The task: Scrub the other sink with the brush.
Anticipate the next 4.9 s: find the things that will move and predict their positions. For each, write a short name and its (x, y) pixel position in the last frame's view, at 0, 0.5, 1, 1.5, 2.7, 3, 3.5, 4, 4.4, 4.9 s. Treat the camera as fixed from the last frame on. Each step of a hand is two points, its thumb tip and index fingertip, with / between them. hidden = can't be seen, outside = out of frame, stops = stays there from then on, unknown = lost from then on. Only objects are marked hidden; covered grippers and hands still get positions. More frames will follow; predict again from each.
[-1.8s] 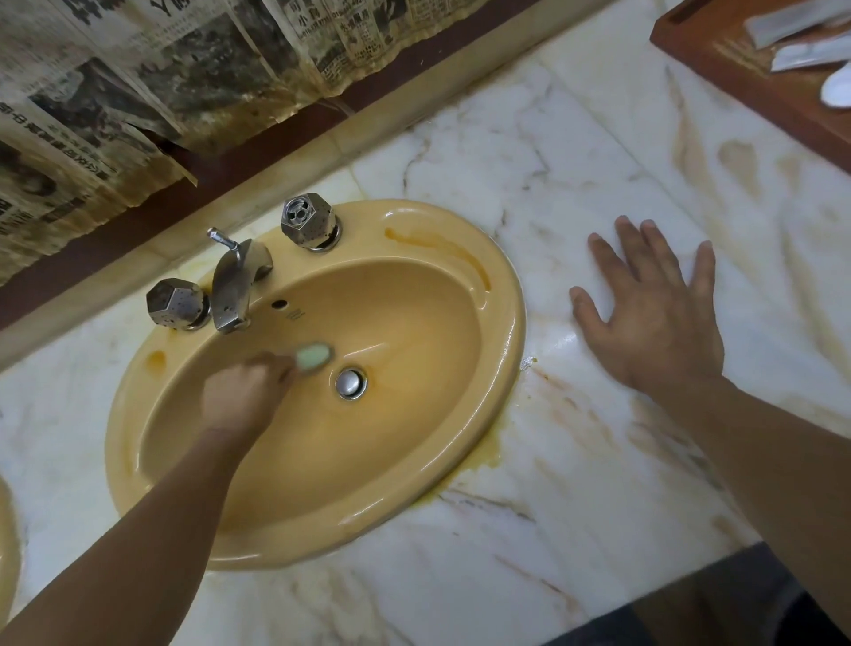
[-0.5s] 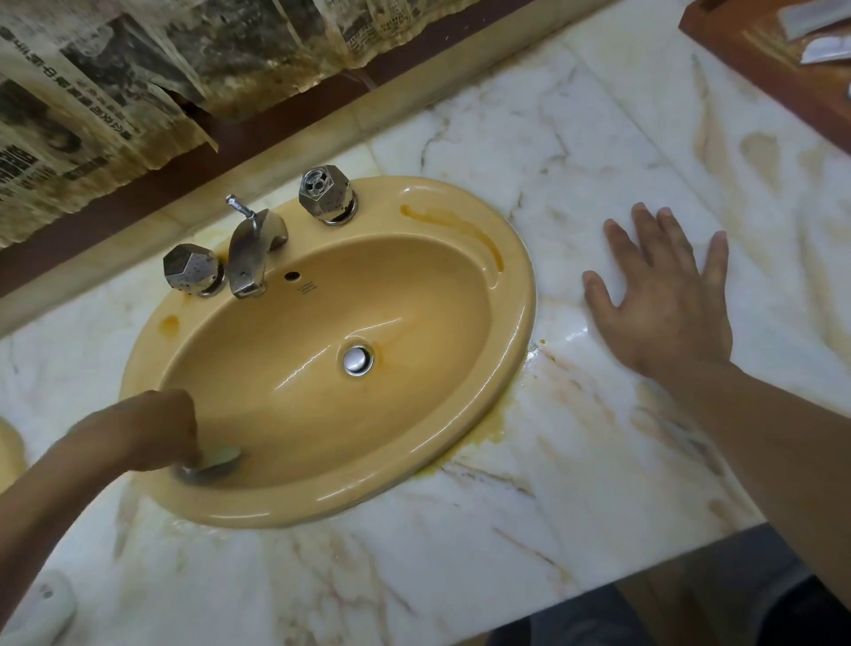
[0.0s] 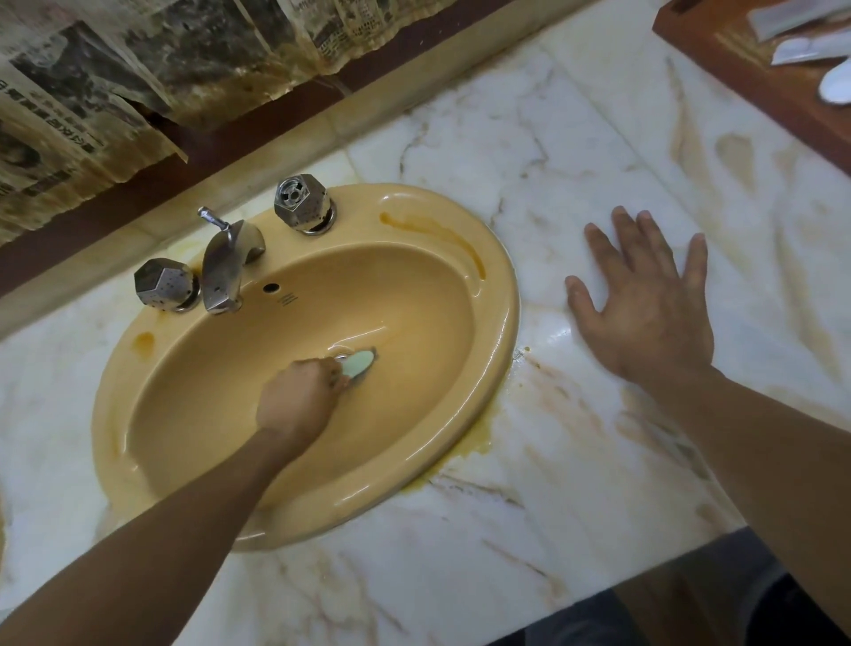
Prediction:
light green scrub brush: (354, 366) (346, 355) (382, 406) (440, 361) (327, 304) (403, 336) (307, 293) (344, 317) (362, 306) (421, 315)
left hand: (342, 375)/(334, 381) (333, 365)/(330, 364) (366, 413)/(364, 421) (428, 373)/(420, 389) (277, 449)/(236, 400) (120, 539)/(103, 505) (123, 535)/(101, 502) (120, 537)/(98, 500) stops
right hand: (582, 275)/(607, 224) (582, 275)/(606, 224) (581, 275)/(606, 224) (580, 277)/(605, 226) (337, 336)/(332, 328) (428, 323)/(430, 321) (337, 286)/(314, 275) (353, 296)/(343, 294) (372, 289)/(363, 282) (426, 293)/(448, 295)

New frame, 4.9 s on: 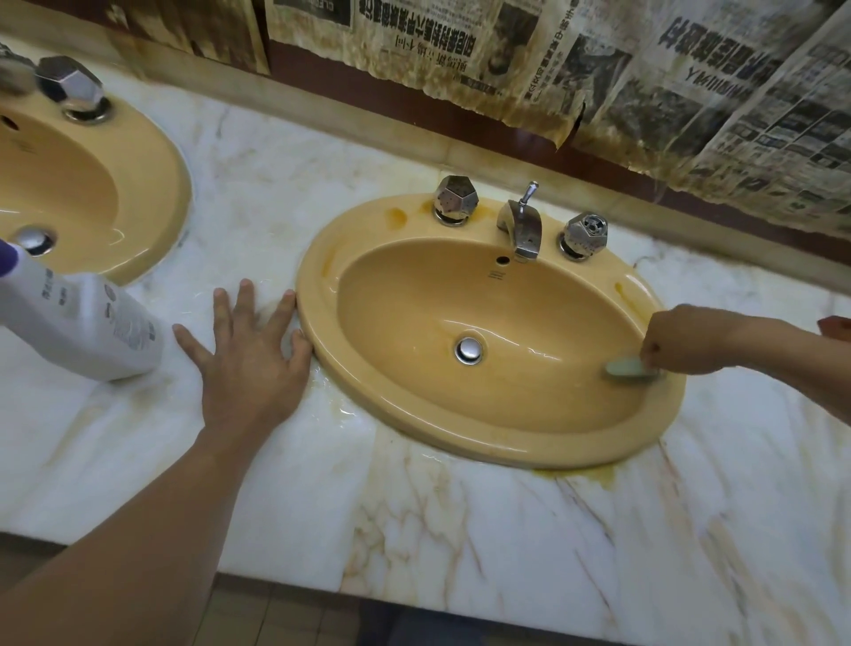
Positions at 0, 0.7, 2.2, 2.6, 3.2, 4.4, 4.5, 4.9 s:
light green scrub brush: (632, 368) (499, 393) (588, 216) (607, 246) (610, 250) (627, 237) (631, 228) (620, 240)
right hand: (653, 358)/(674, 372) (519, 390)/(512, 401) (606, 230)/(598, 220) (628, 264)/(623, 243) (621, 258)/(608, 268) (620, 259)/(617, 245) (639, 248)/(628, 241) (635, 261)/(622, 253)

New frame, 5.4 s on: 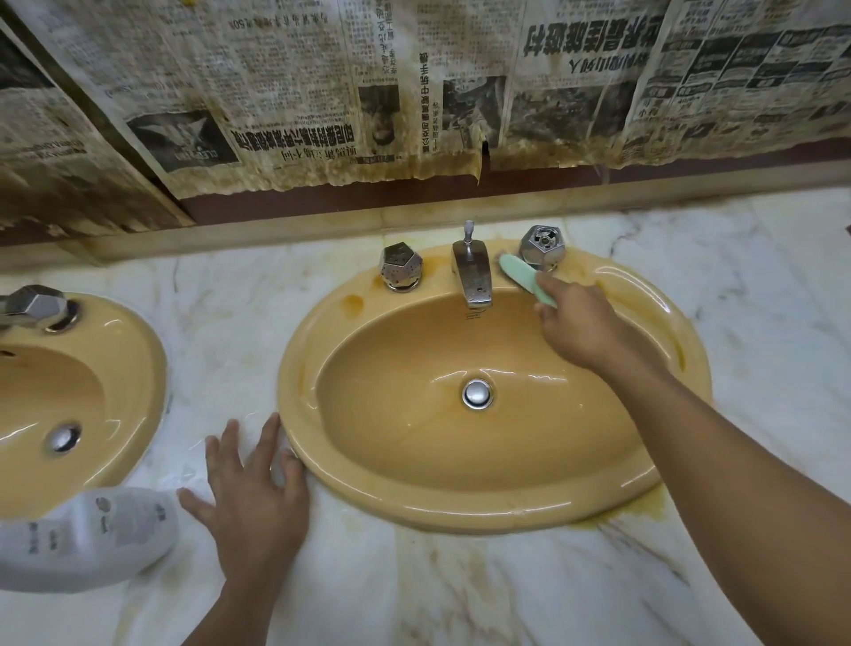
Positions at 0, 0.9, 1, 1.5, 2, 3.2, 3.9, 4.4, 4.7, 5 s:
light green scrub brush: (524, 276) (592, 245) (572, 241) (518, 234) (524, 227) (483, 292) (464, 242) (472, 242) (476, 241) (514, 250)
right hand: (543, 300)/(538, 277) (623, 241)/(610, 242) (590, 236)/(580, 243) (566, 220)/(552, 228) (563, 219)/(549, 221) (512, 279)/(497, 278) (485, 233)/(474, 230) (493, 241)/(482, 230) (498, 247)/(488, 232) (546, 255)/(523, 253)

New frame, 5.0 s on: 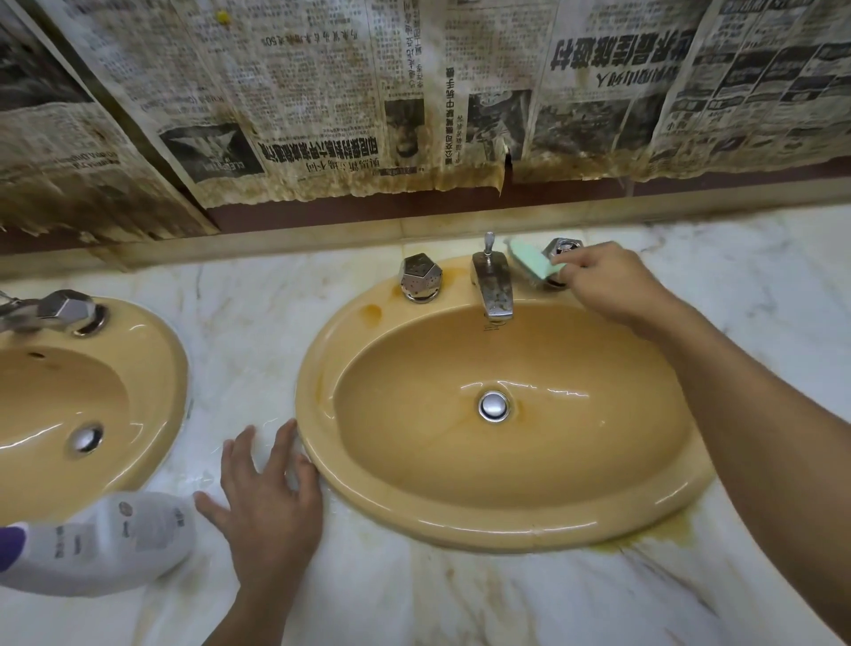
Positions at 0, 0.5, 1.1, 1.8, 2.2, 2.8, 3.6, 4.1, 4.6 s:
light green scrub brush: (536, 262) (529, 276) (513, 253) (483, 363) (451, 280) (450, 259) (437, 283) (438, 288) (446, 262)
left hand: (297, 458)/(290, 430) (294, 459)/(290, 431) (295, 461)/(289, 431) (291, 455)/(287, 425) (292, 448)/(279, 405) stops
right hand: (569, 269)/(545, 266) (548, 293)/(540, 290) (532, 267)/(526, 278) (483, 400)/(491, 363) (447, 303)/(458, 291) (444, 276)/(454, 268) (446, 309)/(433, 302) (447, 313)/(434, 313) (447, 280)/(458, 276)

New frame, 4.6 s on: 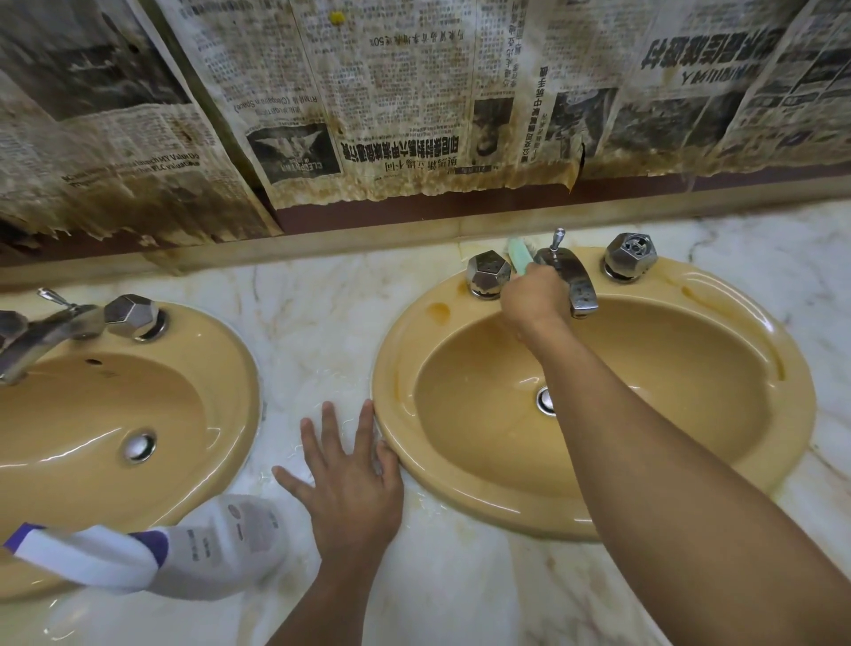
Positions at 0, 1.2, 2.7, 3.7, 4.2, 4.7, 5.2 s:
light green scrub brush: (520, 258) (495, 255) (529, 315) (519, 284) (515, 296) (579, 257) (570, 253)
right hand: (524, 276)/(529, 272) (527, 257)/(514, 271) (547, 344)/(538, 318) (525, 311)/(514, 296) (529, 325)/(515, 312) (619, 259)/(610, 272) (603, 251)/(596, 265)

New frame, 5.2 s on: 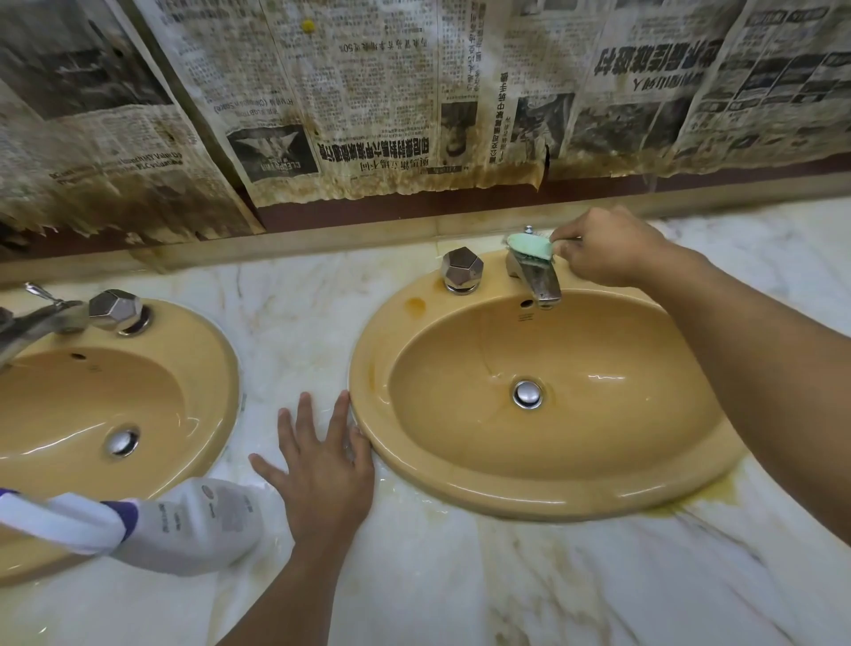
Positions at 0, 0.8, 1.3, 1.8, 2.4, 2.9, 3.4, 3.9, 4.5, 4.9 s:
light green scrub brush: (533, 246) (408, 312) (422, 276) (418, 253) (393, 326) (415, 321) (394, 341) (392, 358) (374, 412) (381, 403)
left hand: (351, 432)/(338, 396) (349, 429)/(336, 394) (350, 430)/(336, 394) (350, 431)/(336, 394) (351, 432)/(336, 394) (348, 433)/(336, 403) (362, 515)/(348, 465) (369, 545)/(346, 493) (361, 543)/(344, 495) (360, 542)/(344, 494)
right hand: (563, 243)/(559, 259) (429, 323)/(428, 321) (436, 296)/(439, 288) (426, 282)/(430, 275) (414, 334)/(406, 326) (438, 330)/(433, 331) (423, 343)/(418, 345) (420, 352)/(419, 363) (405, 410)/(397, 411) (409, 397)/(391, 394)

